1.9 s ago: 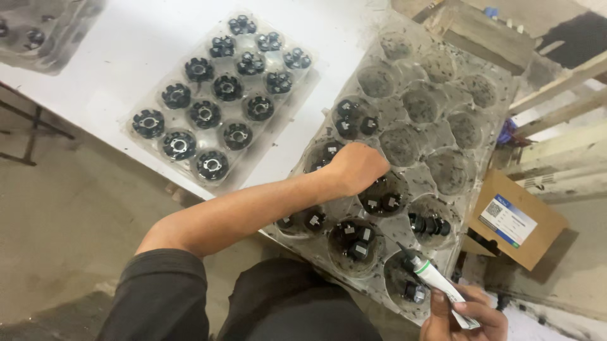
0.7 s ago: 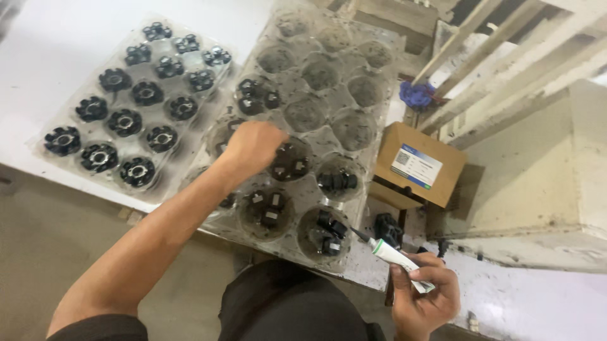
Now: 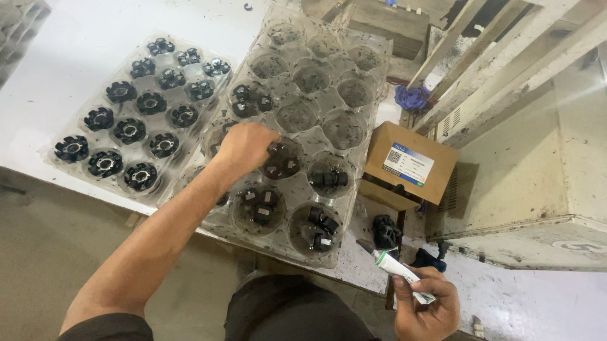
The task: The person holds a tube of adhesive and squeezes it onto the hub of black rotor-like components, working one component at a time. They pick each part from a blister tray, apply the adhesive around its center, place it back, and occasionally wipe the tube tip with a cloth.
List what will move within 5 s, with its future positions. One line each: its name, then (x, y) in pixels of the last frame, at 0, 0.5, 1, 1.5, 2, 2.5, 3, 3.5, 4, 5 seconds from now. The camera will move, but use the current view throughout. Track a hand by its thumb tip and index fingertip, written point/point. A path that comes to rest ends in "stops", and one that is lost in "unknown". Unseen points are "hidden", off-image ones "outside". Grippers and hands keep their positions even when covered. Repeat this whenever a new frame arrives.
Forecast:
white adhesive tube with black nozzle: (400, 273) (399, 275) (396, 274) (394, 270) (393, 268) (390, 269) (392, 272) (388, 276) (380, 317) outside
left hand: (262, 152)/(276, 140) (262, 150)/(276, 140) (262, 151)/(276, 139) (263, 151)/(274, 141) (262, 151)/(275, 140) (267, 149)/(276, 142) (265, 153)/(276, 141) (293, 188)/(299, 163) (347, 272)/(361, 257) (402, 261)/(410, 244)
right hand: (399, 275)/(416, 283) (398, 279)/(415, 285) (395, 278)/(410, 283) (395, 275)/(409, 281) (394, 273)/(408, 279) (389, 273)/(404, 279) (392, 275)/(407, 283) (383, 281)/(402, 290) (376, 320)/(390, 337) outside

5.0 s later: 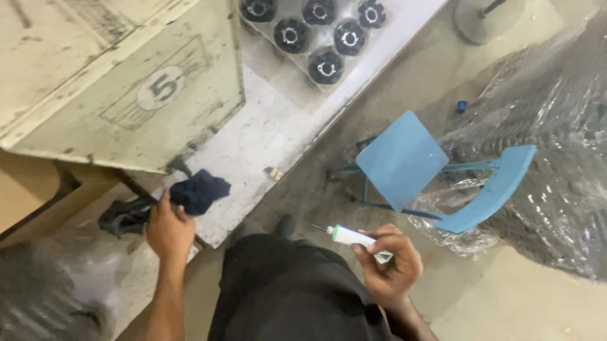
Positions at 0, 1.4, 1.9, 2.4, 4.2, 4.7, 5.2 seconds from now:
white adhesive tube with black nozzle: (356, 240) (323, 97) hidden hidden (374, 127) (367, 125) (359, 124)
dark blue cloth: (198, 192) (303, 87) hidden hidden hidden (328, 137) (326, 138)
left hand: (182, 208)/(167, 189) (297, 124)/(286, 112) unknown
right hand: (355, 245)/(373, 246) (324, 97)/(319, 93) (346, 108)/(344, 109) (364, 113)/(357, 108) (387, 131)/(391, 133) (373, 128)/(379, 128) (371, 120)/(371, 122)

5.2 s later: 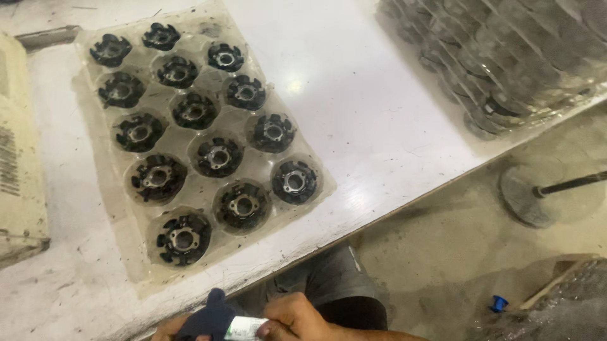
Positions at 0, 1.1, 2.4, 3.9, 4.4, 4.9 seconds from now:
white adhesive tube with black nozzle: (245, 329) (265, 328) outside (294, 335) (289, 336) (284, 337)
dark blue cloth: (211, 316) (226, 332) outside outside outside (238, 336)
left hand: (214, 320)/(215, 309) (227, 322)/(217, 312) (240, 340)/(226, 325) (242, 340)/(229, 326) outside/(248, 330) (244, 304)/(241, 298)
right hand: (265, 329)/(271, 329) (274, 336)/outside outside outside (304, 336)/(320, 326) outside

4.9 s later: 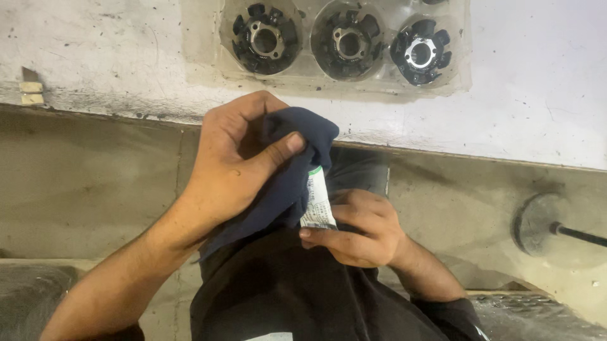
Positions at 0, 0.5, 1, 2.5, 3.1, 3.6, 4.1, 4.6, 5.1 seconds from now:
white adhesive tube with black nozzle: (318, 197) (317, 227) (308, 195) (296, 168) (316, 147) (334, 146) (356, 153) (372, 147) (382, 189)
dark blue cloth: (289, 166) (290, 183) (264, 176) (252, 164) (162, 122) (57, 36) stops
black rotor with metal hub: (265, 40) (265, 40) (265, 40) (265, 40) (265, 40) (265, 40) (265, 40) (256, 49) (251, 109)
left hand: (302, 140)/(301, 131) (302, 160)/(301, 154) (268, 153)/(264, 142) (235, 165)/(235, 158) (140, 107)/(126, 108) (229, 44)/(208, 4) (277, 67)/(273, 15) (270, 74)/(246, 55) (201, 115)/(249, 51)
right hand: (301, 244)/(305, 232) (299, 279)/(296, 253) (308, 232)/(320, 180) (306, 173)/(310, 157) (335, 148)/(316, 137) (357, 151)/(337, 137) (377, 155)/(354, 142) (385, 162)/(377, 140) (381, 207)/(410, 190)

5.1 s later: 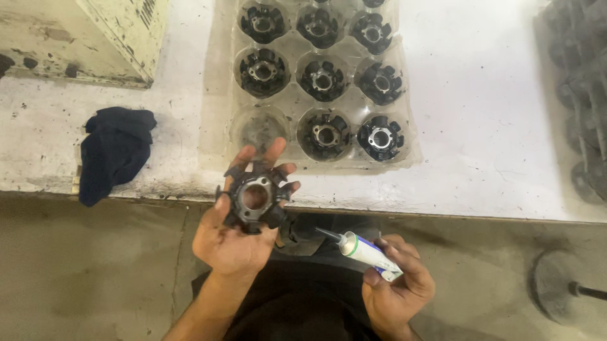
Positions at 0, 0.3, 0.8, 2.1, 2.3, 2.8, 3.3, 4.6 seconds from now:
white adhesive tube with black nozzle: (365, 254) (360, 274) (351, 272) (362, 278) (364, 273) (366, 270) (363, 270) (386, 231)
black rotor with metal hub: (254, 197) (279, 230) (283, 226) (281, 230) (285, 231) (290, 235) (290, 233) (263, 138)
black rotor with metal hub: (263, 72) (263, 72) (263, 72) (263, 72) (263, 72) (263, 72) (263, 72) (272, 86)
left hand: (220, 204)/(253, 157) (251, 244)/(283, 207) (265, 246)/(288, 216) (237, 219)/(271, 196) (238, 218)/(272, 193) (249, 218)/(285, 200) (247, 213)/(288, 200) (278, 100)/(262, 94)
right hand: (366, 270)/(389, 253) (361, 288)/(386, 274) (362, 278)/(376, 273) (367, 286)/(390, 282) (371, 283)/(396, 275) (370, 279)/(395, 275) (367, 275)/(389, 271) (396, 245)/(396, 225)

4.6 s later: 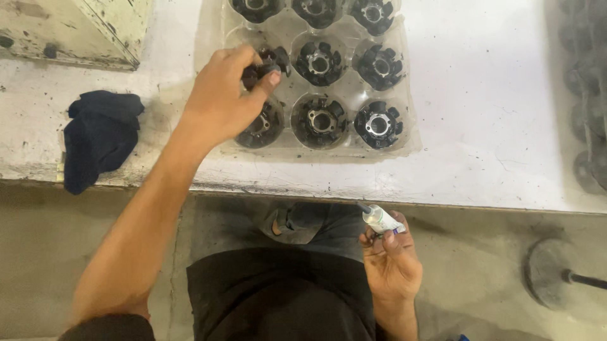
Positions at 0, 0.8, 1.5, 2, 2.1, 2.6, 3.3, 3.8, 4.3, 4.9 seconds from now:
white adhesive tube with black nozzle: (381, 220) (360, 272) (358, 279) (360, 280) (359, 280) (363, 270) (368, 274) (411, 241) (382, 237) (362, 225)
black rotor with metal hub: (265, 68) (262, 220) (269, 221) (270, 218) (266, 218) (283, 217) (294, 223) (239, 90) (263, 56) (255, 54)
left hand: (272, 83)/(255, 77) (270, 236)/(292, 202) (277, 229)/(299, 202) (270, 222)/(292, 198) (260, 217)/(287, 193) (256, 201)/(289, 183) (260, 201)/(300, 188) (203, 64)/(231, 63) (260, 37)/(269, 25) (337, 71)/(316, 56)
right hand: (391, 234)/(392, 214) (362, 283)/(389, 280) (361, 286)/(384, 293) (367, 284)/(386, 292) (365, 286)/(386, 292) (370, 282)/(396, 285) (375, 280)/(399, 285) (430, 256)/(438, 240) (400, 244)/(404, 229) (384, 232)/(376, 217)

